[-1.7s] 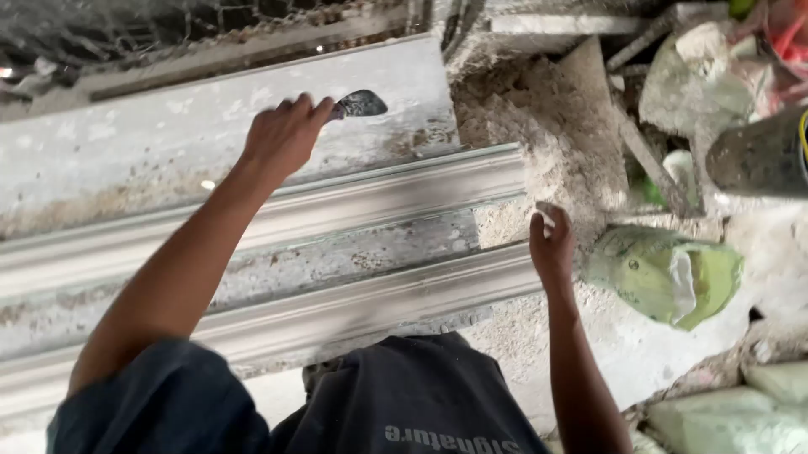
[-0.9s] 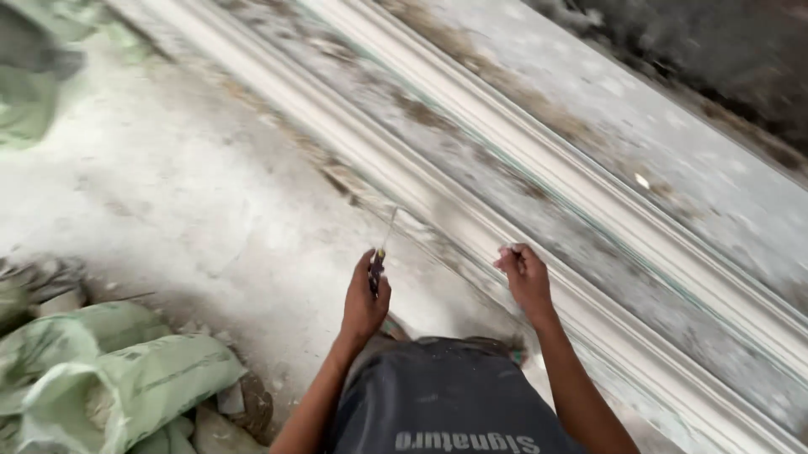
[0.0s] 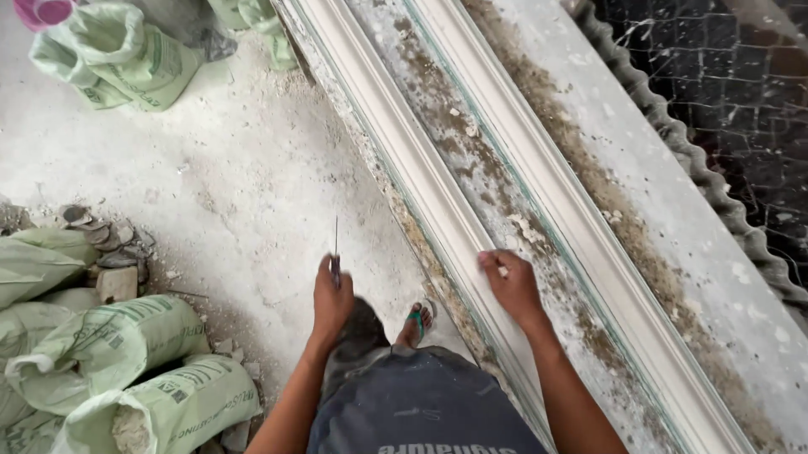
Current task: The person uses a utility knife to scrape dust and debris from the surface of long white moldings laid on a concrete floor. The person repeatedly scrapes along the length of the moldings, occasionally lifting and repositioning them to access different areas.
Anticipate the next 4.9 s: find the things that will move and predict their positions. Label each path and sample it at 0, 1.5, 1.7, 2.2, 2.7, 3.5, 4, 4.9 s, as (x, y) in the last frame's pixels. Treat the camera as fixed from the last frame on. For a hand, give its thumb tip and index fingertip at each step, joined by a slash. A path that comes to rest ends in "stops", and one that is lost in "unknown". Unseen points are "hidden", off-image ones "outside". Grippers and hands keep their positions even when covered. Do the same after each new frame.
putty knife with purple handle: (336, 255) (396, 45) (397, 47) (390, 29) (381, 19) (356, 51) outside outside
left hand: (346, 278)/(329, 259) (410, 63)/(393, 56) (408, 69)/(391, 58) (404, 50)/(385, 39) (391, 40)/(375, 29) (347, 56)/(349, 56) outside outside
right hand: (482, 266)/(482, 280) (419, 132)/(454, 98) (417, 127)/(453, 99) (415, 126)/(452, 97) (414, 128)/(451, 100) (414, 141)/(445, 130) (458, 183)/(492, 210) (451, 168)/(492, 196)

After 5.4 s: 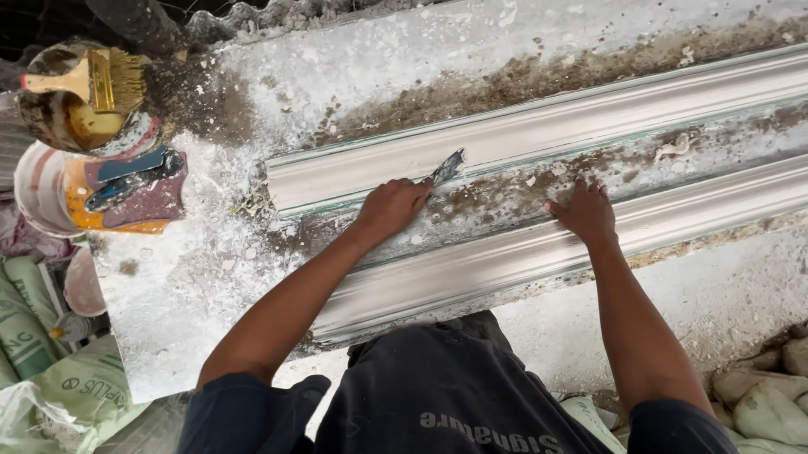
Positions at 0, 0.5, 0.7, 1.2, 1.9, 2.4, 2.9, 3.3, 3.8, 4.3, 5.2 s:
putty knife with purple handle: (437, 177) (482, 169) (541, 158) (600, 148) (795, 101) outside outside outside outside outside outside
left hand: (421, 197)/(428, 192) (469, 188)/(473, 186) (531, 176)/(536, 171) (588, 167)/(582, 169) (785, 118)/(780, 117) outside outside outside outside outside outside
right hand: (542, 204)/(584, 173) (543, 204)/(586, 177) (544, 205)/(586, 178) (561, 204)/(598, 177) (782, 214)/(780, 199) outside outside outside outside outside outside

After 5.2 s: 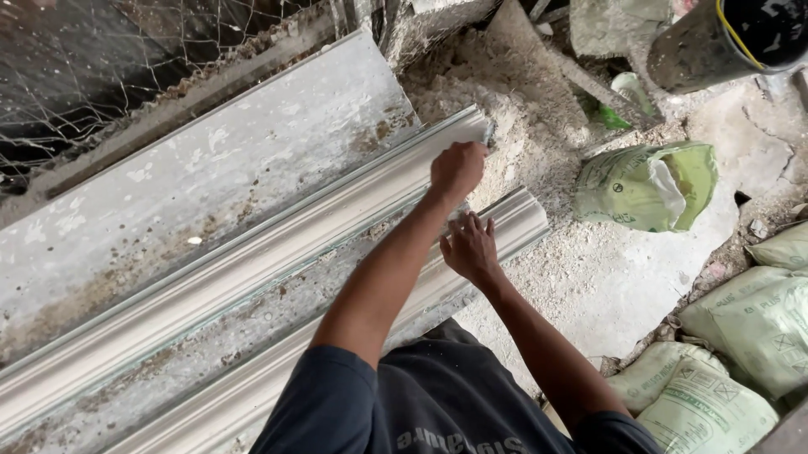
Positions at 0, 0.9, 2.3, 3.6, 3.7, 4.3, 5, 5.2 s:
putty knife with purple handle: (484, 141) (497, 102) (403, 110) (463, 168) (468, 167) (456, 115) (477, 190) (466, 193)
left hand: (479, 154)/(484, 155) (487, 114)/(488, 100) (397, 112)/(404, 118) (456, 192)/(460, 184) (459, 189)/(464, 182) (449, 116)/(454, 99) (467, 192)/(462, 196) (455, 194)/(451, 194)
right hand: (444, 237)/(452, 221) (443, 243)/(449, 226) (437, 250)/(445, 234) (435, 250)/(442, 229) (435, 251)/(442, 232) (437, 250)/(444, 235) (435, 256)/(438, 239) (440, 264)/(439, 251)

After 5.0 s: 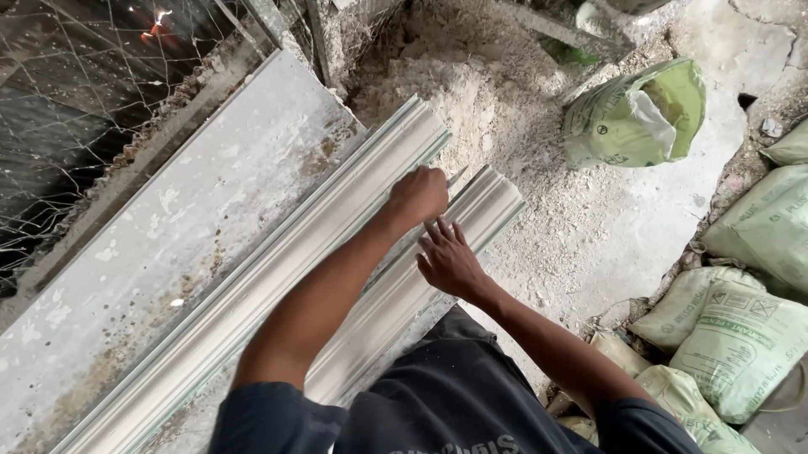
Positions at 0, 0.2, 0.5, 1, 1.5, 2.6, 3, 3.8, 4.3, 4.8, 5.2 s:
putty knife with purple handle: (448, 184) (441, 188) (426, 194) (348, 248) (247, 422) outside outside outside outside outside outside
left hand: (439, 189)/(435, 193) (430, 191)/(427, 191) (409, 182)/(410, 188) (355, 276)/(340, 258) (251, 436)/(251, 420) outside outside outside outside outside outside
right hand: (418, 256)/(421, 238) (422, 264)/(423, 250) (423, 262)/(422, 248) (407, 271)/(404, 258) (321, 352)/(332, 354) outside outside outside outside outside outside

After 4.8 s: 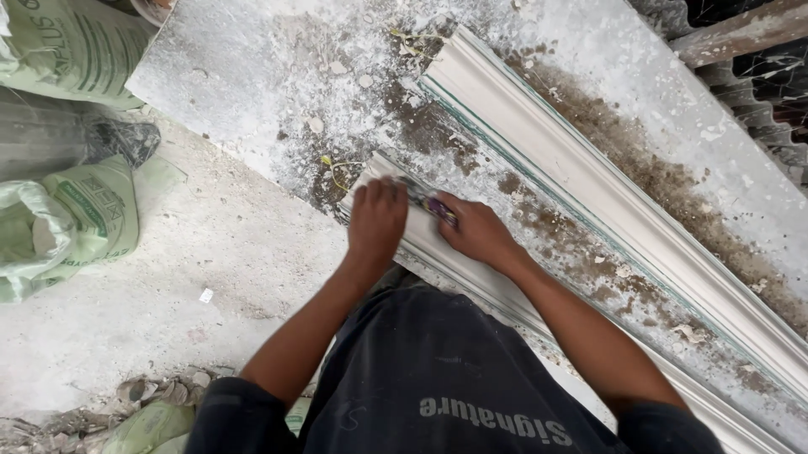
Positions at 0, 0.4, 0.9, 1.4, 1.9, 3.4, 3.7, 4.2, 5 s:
putty knife with purple handle: (424, 201) (443, 221) (432, 214) (378, 139) (169, 23) (463, 243) (444, 248) (485, 265) (527, 280)
left hand: (396, 209)/(400, 184) (411, 225)/(414, 204) (398, 222)/(403, 202) (369, 161)/(360, 142) (183, 44)/(174, 38) (424, 230)/(456, 228) (408, 233)/(440, 232) (451, 251)/(477, 249) (504, 269)/(521, 262)
right hand: (444, 223)/(438, 200) (457, 243)/(452, 214) (448, 238)/(443, 207) (394, 183)/(412, 139) (463, 234)/(470, 200) (552, 306)/(586, 318) (550, 313)/(589, 324) (543, 320)/(583, 330) (537, 322)/(574, 330)

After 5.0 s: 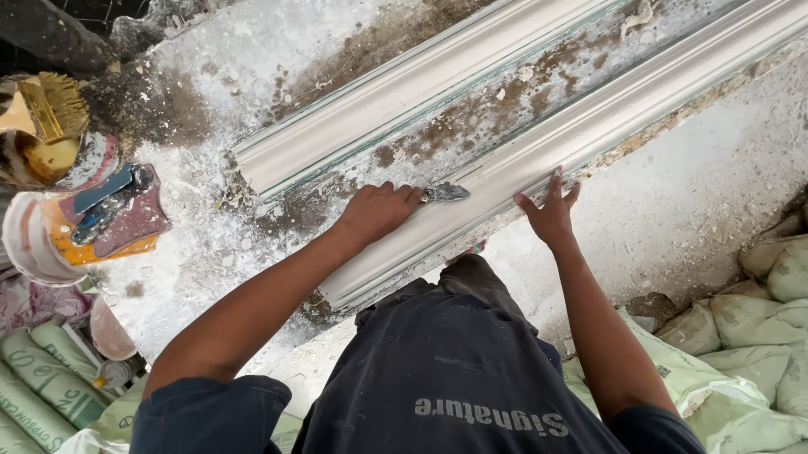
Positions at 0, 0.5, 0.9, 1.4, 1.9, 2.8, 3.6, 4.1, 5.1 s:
putty knife with purple handle: (431, 194) (435, 189) (561, 116) (520, 139) (524, 141) (553, 132) (627, 83) (660, 77) (662, 77)
left hand: (403, 205)/(415, 188) (404, 201)/(419, 181) (540, 122)/(537, 123) (489, 156)/(502, 139) (491, 153)/(507, 137) (521, 142)/(537, 124) (598, 89)/(617, 74) (636, 85)/(639, 73) (636, 86)/(651, 68)
right hand: (514, 198)/(562, 171) (510, 197)/(561, 164) (563, 187)/(594, 151) (624, 149)/(668, 105) (614, 149)/(664, 101) (617, 148)/(667, 100) (739, 113)/(761, 79) (695, 118)/(745, 81) (720, 95)/(760, 56)

